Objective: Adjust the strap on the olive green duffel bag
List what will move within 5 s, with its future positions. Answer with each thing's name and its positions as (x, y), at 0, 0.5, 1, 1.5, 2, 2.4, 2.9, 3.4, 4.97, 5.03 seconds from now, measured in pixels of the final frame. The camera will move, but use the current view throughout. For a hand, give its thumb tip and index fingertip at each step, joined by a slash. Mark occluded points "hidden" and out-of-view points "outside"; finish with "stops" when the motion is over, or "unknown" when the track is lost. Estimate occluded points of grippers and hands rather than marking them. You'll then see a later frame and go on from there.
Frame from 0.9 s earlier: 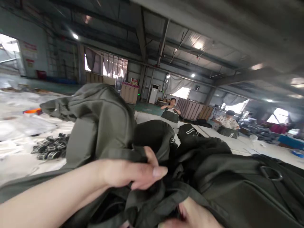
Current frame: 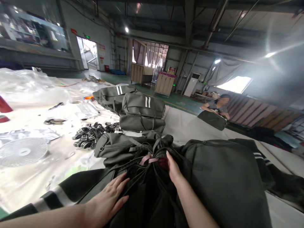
olive green duffel bag bundle: (154, 190) (126, 181) (126, 165) (125, 193) (128, 183) (125, 191) (130, 179) (139, 182) (138, 189) (138, 189)
pink and gray tie strap: (151, 160) (135, 157) (135, 157) (130, 155) (139, 154) (136, 161) (144, 157) (151, 156) (139, 162) (140, 163)
left hand: (126, 197)/(129, 179) (118, 193)/(125, 179) (118, 192)/(125, 178) (114, 185)/(122, 176) (114, 186)/(122, 176) (111, 191)/(120, 179) (128, 161)/(135, 156) (147, 160)/(147, 162) (141, 154)/(139, 156) (143, 156)/(139, 158)
right hand: (167, 151)/(160, 157) (139, 160)/(135, 154) (143, 141)/(145, 152) (138, 154)/(141, 153) (141, 144)/(141, 155) (141, 162)/(143, 173) (152, 159)/(151, 171) (151, 158)/(148, 162) (156, 165)/(156, 158) (157, 165)/(156, 159)

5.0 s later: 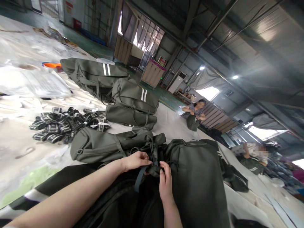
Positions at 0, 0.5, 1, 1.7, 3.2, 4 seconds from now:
olive green duffel bag bundle: (147, 196) (145, 197) (143, 178) (144, 199) (146, 199) (144, 195)
pink and gray tie strap: (145, 168) (143, 166) (144, 166) (142, 164) (147, 161) (146, 164)
left hand: (153, 162)/(146, 163) (145, 156)/(139, 158) (142, 160)/(142, 164) (138, 149)/(139, 153) (145, 155)/(148, 151) (144, 154)/(145, 153)
right hand: (162, 169)/(160, 163) (160, 169)/(157, 164) (159, 170)/(157, 167) (160, 172)/(157, 178) (149, 164)/(151, 168) (147, 168)/(148, 168)

